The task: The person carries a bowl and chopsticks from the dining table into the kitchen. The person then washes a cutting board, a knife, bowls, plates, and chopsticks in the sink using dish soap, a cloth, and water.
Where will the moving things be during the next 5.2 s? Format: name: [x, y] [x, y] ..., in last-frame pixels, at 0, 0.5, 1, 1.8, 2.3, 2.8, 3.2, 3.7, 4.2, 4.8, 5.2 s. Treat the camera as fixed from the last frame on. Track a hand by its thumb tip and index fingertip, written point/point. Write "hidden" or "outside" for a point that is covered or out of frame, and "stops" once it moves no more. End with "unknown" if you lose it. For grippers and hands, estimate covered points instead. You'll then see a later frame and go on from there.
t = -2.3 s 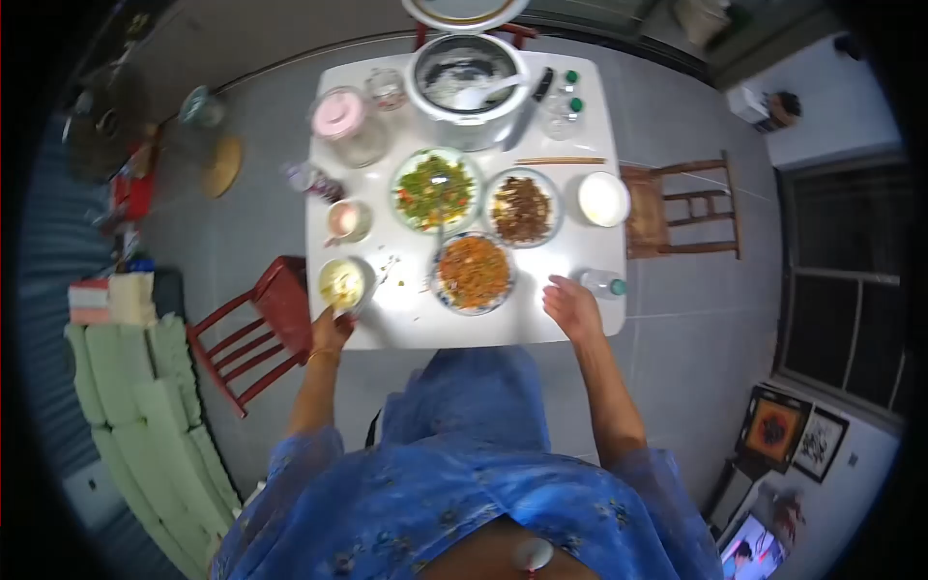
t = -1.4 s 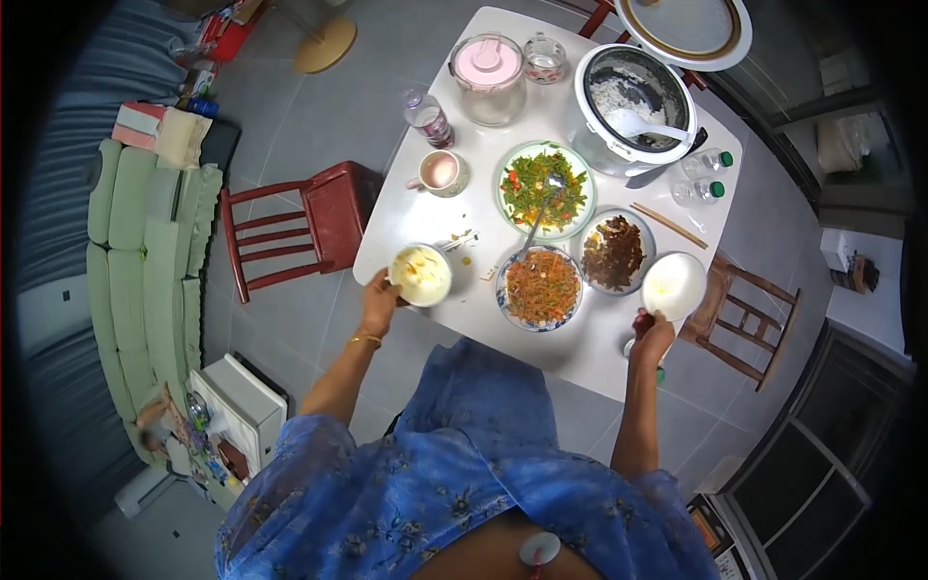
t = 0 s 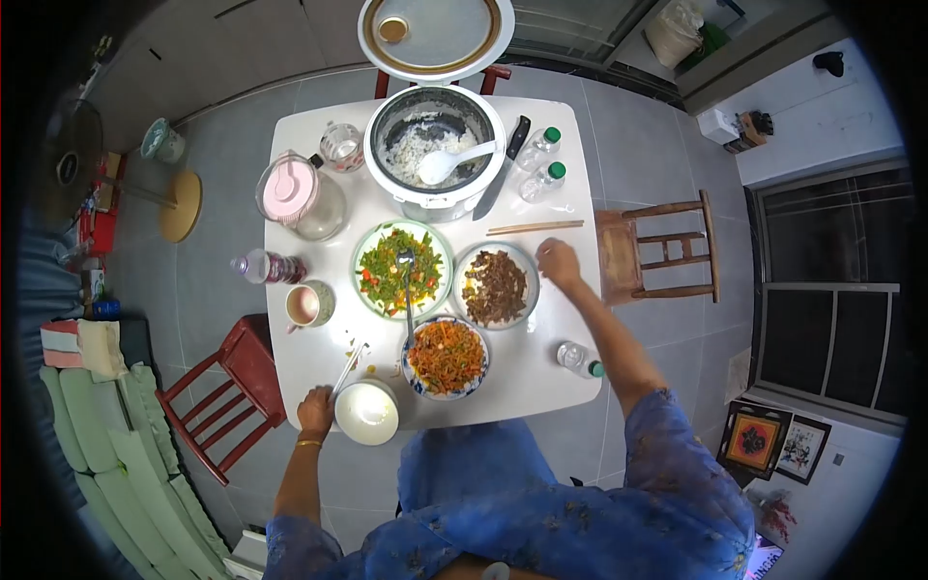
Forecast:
bowl with food scraps: hidden hidden hidden hidden hidden hidden hidden hidden [362, 405] [330, 383] [323, 380]
empty white bowl: [367, 412] [367, 412] [367, 412] [367, 412] [368, 411] [379, 410] [392, 435] [392, 440] [344, 431] [324, 418] [322, 414]
white chopsticks: [345, 373] [346, 376] [340, 383] [345, 443] [298, 469] [308, 468] [324, 431] [338, 422] [285, 403] [282, 370] [280, 368]
wooden chopsticks: [535, 226] [519, 229] [525, 233] [362, 429] [307, 454] [311, 444] [339, 421] [339, 400] [294, 392] [296, 368] [293, 365]
left hand: [333, 398]/[330, 392] [335, 401]/[333, 397] [316, 411]/[316, 406] [368, 478]/[377, 475] [340, 492]/[345, 493] [340, 479]/[344, 474] [358, 469]/[357, 451] [383, 460]/[377, 438] [343, 445]/[340, 422] [308, 421]/[309, 392] [304, 419]/[306, 391]
right hand: [539, 260]/[541, 254] [555, 229]/[552, 222] [564, 246]/[559, 244] [367, 476]/[366, 474] [378, 428]/[391, 412] [388, 421]/[391, 400] [406, 447]/[403, 425] [410, 445]/[412, 412] [359, 265]/[362, 261] [341, 162]/[341, 154] [343, 173]/[356, 156]

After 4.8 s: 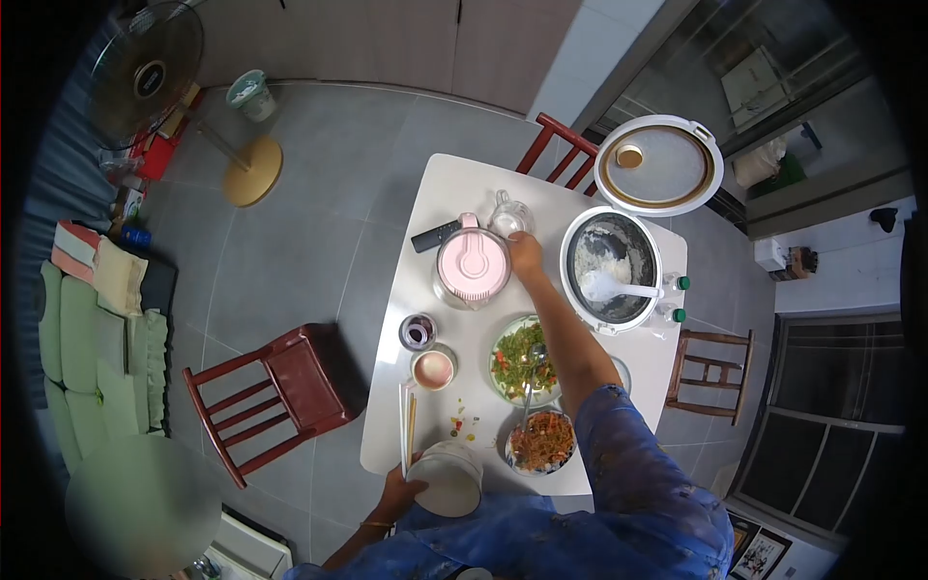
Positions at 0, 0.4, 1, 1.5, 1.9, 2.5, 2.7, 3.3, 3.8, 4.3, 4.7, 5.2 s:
bowl with food scraps: [455, 455] [446, 450] [483, 500] [616, 564] [682, 546] [763, 486] [786, 462] [816, 372] hidden hidden hidden hidden
empty white bowl: [444, 486] [438, 480] [466, 525] [591, 572] [669, 550] [762, 481] [784, 459] [813, 374] [827, 296] [824, 229] [816, 180] [805, 143]
white chopsticks: [402, 431] [397, 426] [435, 496] [616, 539] [699, 515] [780, 453] [797, 435] [817, 348] [827, 274] [821, 208] [811, 157] [799, 126]
wooden chopsticks: [412, 429] [405, 424] [442, 480] [620, 539] [700, 517] [778, 456] [796, 436] [817, 349] [827, 274] [821, 208] [811, 159] [799, 127]
left hand: [426, 487]/[426, 457] [419, 483]/[420, 455] [454, 530]/[458, 507] [588, 577]/[593, 562] [670, 551]/[673, 540] [762, 484]/[762, 478] [783, 465]/[782, 457] [814, 378]/[811, 371] [829, 301]/[825, 294] [826, 233]/[821, 228] [818, 181]/[814, 178] [807, 146]/[802, 142]
right hand: [514, 244]/[512, 234] [517, 258]/[529, 244] [561, 512]/[559, 503] outside [655, 564]/[654, 558] [651, 559]/[648, 562] [698, 532]/[696, 534] [787, 421]/[786, 421] [802, 361]/[800, 362] [818, 227]/[816, 225] [807, 235]/[806, 235] [811, 177]/[810, 178]

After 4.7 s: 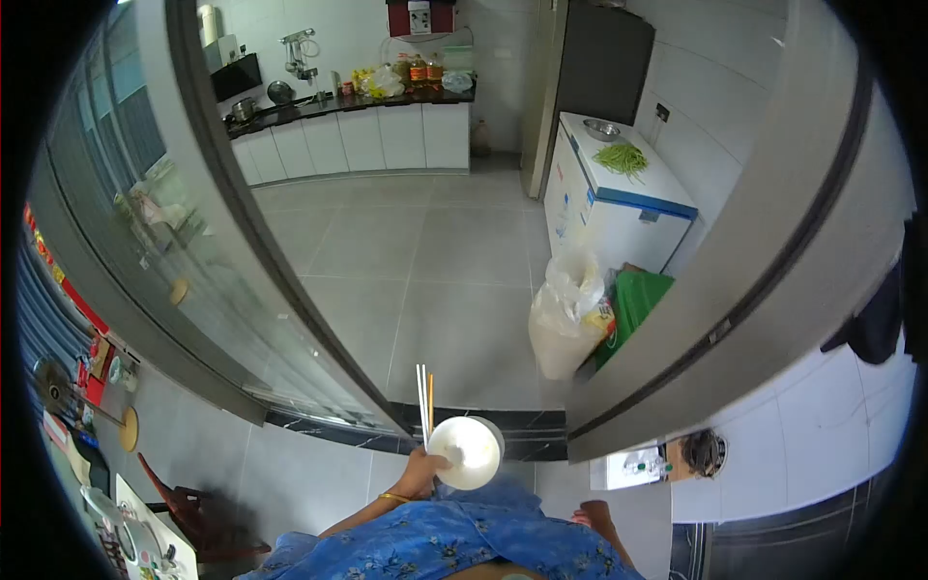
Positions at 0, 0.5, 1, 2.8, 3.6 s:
empty white bowl: [464, 452] [485, 329] [470, 273] [520, 197] [508, 201]
white chopsticks: [422, 405] [443, 305] [444, 248] [503, 178] [480, 187]
wooden chopsticks: [431, 405] [449, 302] [448, 248] [505, 178] [484, 188]
left hand: [448, 466]/[453, 451] [478, 341]/[476, 333] [468, 294]/[472, 286] [519, 207]/[519, 208] [501, 204]/[499, 205]
right hand: [583, 506]/[580, 508] [603, 358]/[601, 358] [688, 229]/[698, 228] [786, 379]/[804, 379] [667, 200]/[675, 207]

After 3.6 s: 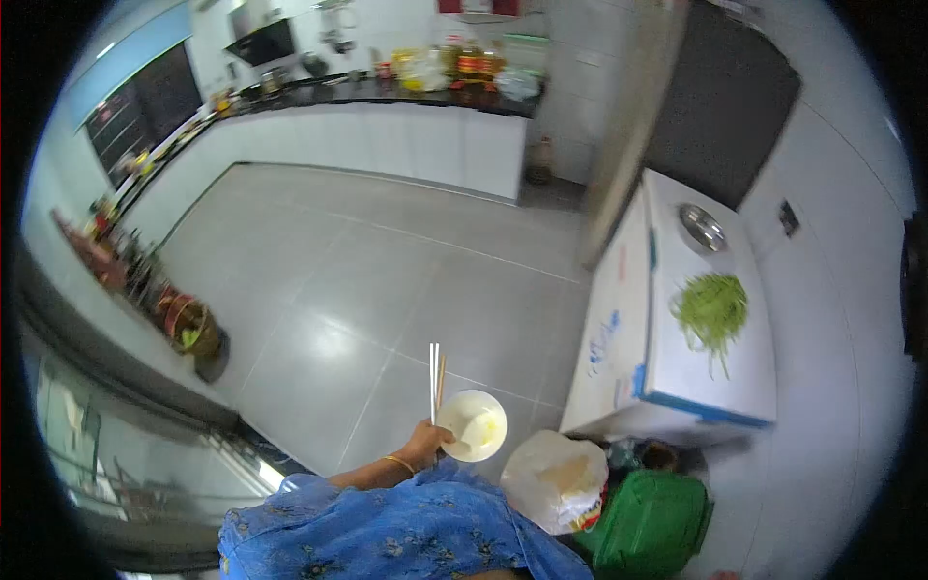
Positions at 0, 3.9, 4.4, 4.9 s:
empty white bowl: [471, 425] [162, 175] [164, 162] [172, 152]
white chopsticks: [434, 383] [153, 178] [157, 164] [164, 154]
wooden chopsticks: [441, 387] [153, 177] [157, 163] [165, 153]
left hand: [452, 436]/[454, 427] [163, 173]/[163, 175] [163, 161]/[164, 162] [171, 151]/[171, 152]

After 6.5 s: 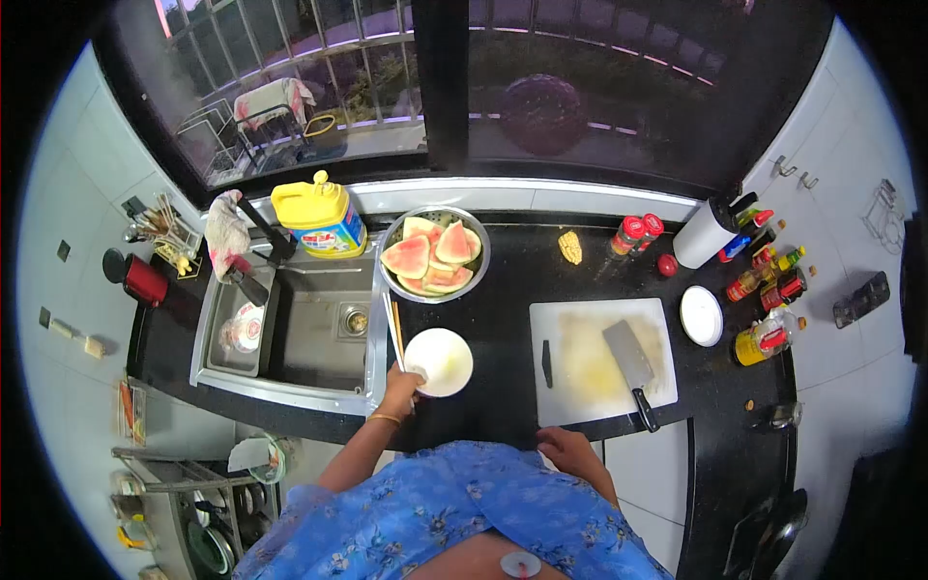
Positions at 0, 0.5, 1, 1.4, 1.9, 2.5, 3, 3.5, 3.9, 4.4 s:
empty white bowl: [438, 362] [403, 396] [416, 421] [435, 398] [446, 392] stops
white chopsticks: [393, 332] [348, 375] [363, 402] [388, 373] [393, 370] [402, 389] [411, 405] stops
wooden chopsticks: [399, 332] [355, 372] [371, 402] [395, 373] [401, 375] [425, 362] [411, 401] stops
cleaver with black handle: [631, 365] [631, 365] [631, 365] [631, 365] [631, 365] [631, 365] [631, 365] [629, 361] [648, 358] [671, 356]
left hand: [423, 379]/[417, 365] [398, 417]/[390, 404] [407, 435]/[396, 429] [424, 405]/[417, 399] [403, 398]/[407, 407] [417, 400]/[417, 381] [411, 413]/[401, 387] [493, 418]/[488, 400] [552, 377]/[537, 371] [551, 370]/[538, 367]
right hand: [543, 449]/[543, 436] [564, 445]/[561, 432] [564, 445]/[562, 434] [560, 454]/[558, 442] [543, 463]/[544, 451] [529, 490]/[532, 479] [579, 461]/[582, 452] [644, 416]/[652, 402] [669, 406]/[675, 394] [684, 402]/[690, 391]

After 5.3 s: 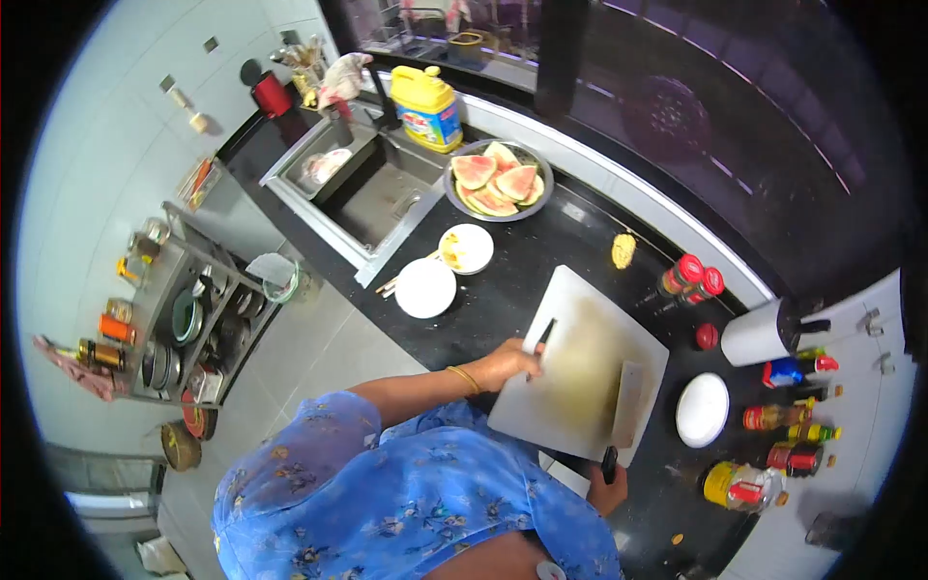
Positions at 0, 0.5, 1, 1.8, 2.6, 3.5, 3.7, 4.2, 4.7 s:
white cutting board: [583, 368] [470, 290] [264, 250] [289, 194] [331, 175] [330, 173] [327, 172] [328, 166] [303, 156]
cleaver with black handle: [625, 413] [598, 343] [380, 233] hidden [331, 164] [362, 165] [382, 189] [326, 178] [367, 184]
left hand: [540, 373]/[553, 363] [382, 323]/[397, 303] [227, 285]/[229, 276] [249, 202]/[258, 196] [303, 167]/[310, 164] [303, 161]/[313, 159] [298, 160]/[308, 158] [302, 158]/[309, 156] [275, 150]/[286, 147]
right hand: [597, 472]/[611, 465] [555, 430]/[567, 422] [343, 311]/[350, 301] [370, 122]/[381, 125] [336, 172]/[329, 182] [352, 180]/[351, 187] [370, 199]/[371, 207] [321, 197]/[319, 207] [355, 200]/[355, 208]

